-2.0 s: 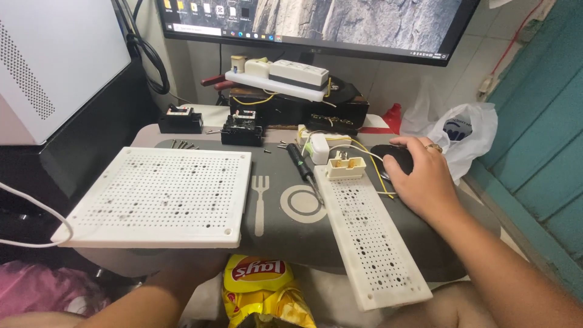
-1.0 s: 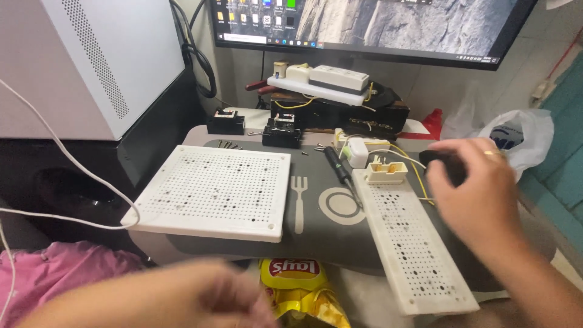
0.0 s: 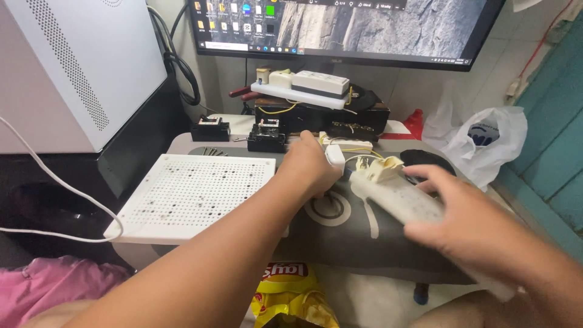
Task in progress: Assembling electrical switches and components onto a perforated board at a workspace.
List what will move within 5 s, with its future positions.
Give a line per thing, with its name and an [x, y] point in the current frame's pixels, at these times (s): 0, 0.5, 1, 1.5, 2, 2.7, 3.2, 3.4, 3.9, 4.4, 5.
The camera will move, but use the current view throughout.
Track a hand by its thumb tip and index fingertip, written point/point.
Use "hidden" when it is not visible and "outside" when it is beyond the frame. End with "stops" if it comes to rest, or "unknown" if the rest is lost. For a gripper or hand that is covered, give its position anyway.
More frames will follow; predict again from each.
narrow perforated board: [419, 211] [449, 200] [455, 188] [393, 215] [397, 214] [394, 215] stops
black screwdriver: hidden hidden [333, 154] [278, 118] [348, 139] [351, 142] [347, 141] [342, 136] [347, 137] [343, 135] [352, 139]
cream socket base with blue and white wires: [383, 169] [400, 159] [417, 146] [348, 196] [345, 199] [340, 202] stops
left hand: [339, 166]/[315, 152] [336, 162]/[342, 166] [343, 157]/[341, 148] [288, 136]/[276, 80] [340, 165]/[361, 105] [358, 157]/[365, 112] [353, 148]/[355, 111] [361, 148]/[346, 113] [349, 142]/[352, 110] [354, 146]/[349, 112] [355, 146]/[365, 111]
right hand: [413, 232]/[404, 174] [446, 219]/[420, 163] [464, 219]/[449, 145] [402, 241]/[359, 198] [330, 211]/[331, 189] [330, 222]/[328, 195] [329, 224]/[328, 192] [328, 226]/[324, 188] stops

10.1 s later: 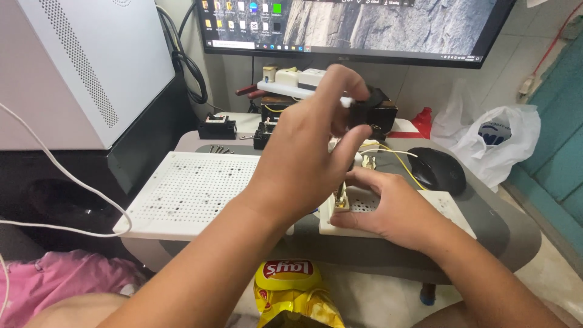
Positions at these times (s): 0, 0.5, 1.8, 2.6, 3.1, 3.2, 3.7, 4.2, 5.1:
narrow perforated board: [397, 212] [397, 213] [397, 213] [397, 213] [392, 208] [385, 206] [394, 209] [407, 204] [391, 216]
black screwdriver: [354, 128] [355, 127] [348, 129] [352, 169] [340, 171] [327, 175] [320, 174] [321, 171] [324, 205]
cream socket base with blue and white wires: [342, 200] [341, 200] [340, 201] [339, 192] [338, 186] [344, 181] [350, 164] [359, 149] [353, 112]
left hand: [363, 133]/[361, 102] [362, 133]/[360, 101] [350, 139]/[353, 95] [337, 194]/[340, 163] [351, 189]/[334, 161] [364, 196]/[333, 170] [356, 220]/[341, 158] [370, 204]/[349, 171] [365, 244]/[333, 195]
right hand: [331, 220]/[328, 183] [333, 221]/[329, 185] [333, 218]/[325, 183] [333, 221]/[329, 189] [333, 219]/[328, 175] [344, 206]/[336, 165] [345, 184]/[340, 154] [360, 142]/[343, 126] [346, 111]/[337, 107]

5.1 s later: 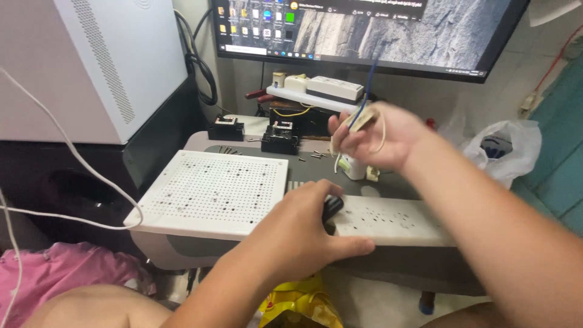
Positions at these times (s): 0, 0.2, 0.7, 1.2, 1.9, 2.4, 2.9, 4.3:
narrow perforated board: [396, 221] [390, 221] [386, 223] [393, 225] [393, 231] [390, 219] [387, 172] [438, 102]
black screwdriver: [331, 208] [331, 212] [335, 211] [336, 210] [333, 218] [328, 204] [293, 174] [257, 163]
cream socket base with blue and white wires: [362, 119] [340, 137] [329, 136] [387, 109] [429, 127] [420, 149] [420, 147] [423, 151]
left hand: [371, 247]/[340, 199] [370, 250]/[342, 202] [372, 247]/[344, 199] [376, 257]/[339, 207] [372, 264]/[335, 205] [370, 245]/[338, 199] [349, 191]/[320, 157] [298, 170]/[293, 150]
right hand: [355, 118]/[346, 115] [335, 130]/[329, 127] [321, 120]/[316, 128] [397, 92]/[370, 96] [426, 133]/[433, 123] [412, 145]/[414, 147] [420, 137]/[424, 140] [439, 109]/[438, 103]

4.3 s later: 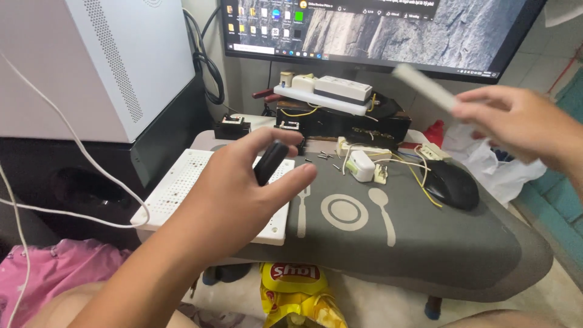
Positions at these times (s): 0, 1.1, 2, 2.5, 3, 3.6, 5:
narrow perforated board: [451, 102] [404, 111] [394, 104] [408, 113] [437, 123] [422, 132] [431, 142]
black screwdriver: [270, 162] [256, 209] [263, 222] [318, 230] [309, 242] [296, 246] [242, 220]
left hand: [311, 170]/[305, 150] [292, 210]/[295, 200] [297, 224]/[301, 216] [352, 237]/[350, 224] [339, 249]/[337, 238] [324, 253]/[328, 236] [264, 229]/[263, 220]
right hand: [452, 109]/[451, 103] [388, 110]/[388, 92] [384, 109]/[386, 86] [389, 109]/[392, 89] [418, 117]/[416, 104] [406, 127]/[414, 112] [417, 121]/[432, 128]

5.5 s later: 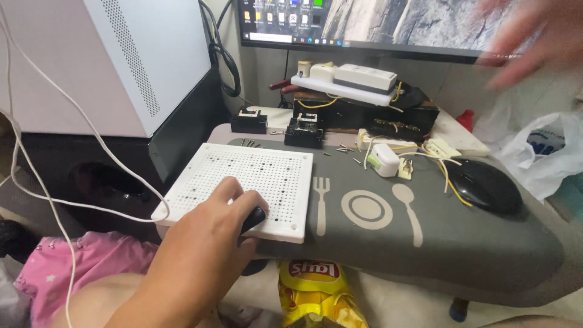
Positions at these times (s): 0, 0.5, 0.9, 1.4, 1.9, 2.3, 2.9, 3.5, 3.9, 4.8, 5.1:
black screwdriver: [252, 220] [289, 251] [322, 278] [384, 270] [410, 248] [319, 185] [219, 159] [209, 150] [271, 169] [296, 202] [290, 225]
large white perforated board: [241, 187] [270, 201] [301, 216] [345, 213] [366, 202] [360, 204] stops
white and green switch with yellow wire: [383, 159] [383, 159] [381, 163] [419, 137] [505, 90] [367, 172] [237, 167] [220, 162] [202, 164] stops
left hand: [256, 243]/[258, 220] [288, 263]/[293, 240] [318, 290]/[323, 265] [367, 275]/[367, 260] [401, 267]/[391, 245] [382, 195]/[354, 149] [252, 164]/[212, 164] [221, 159]/[199, 168] [298, 176]/[306, 175] [336, 206]/[337, 206] [324, 233]/[328, 235]
right hand: [431, 65]/[424, 53] [448, 19]/outside [377, 168]/[387, 153] [427, 143]/[424, 127] [524, 92]/[491, 81] [389, 173]/[371, 152] [345, 188]/[335, 179] [365, 204]/[356, 194] [328, 245]/[316, 247] [368, 192]/[354, 210] [398, 132]/[400, 108]

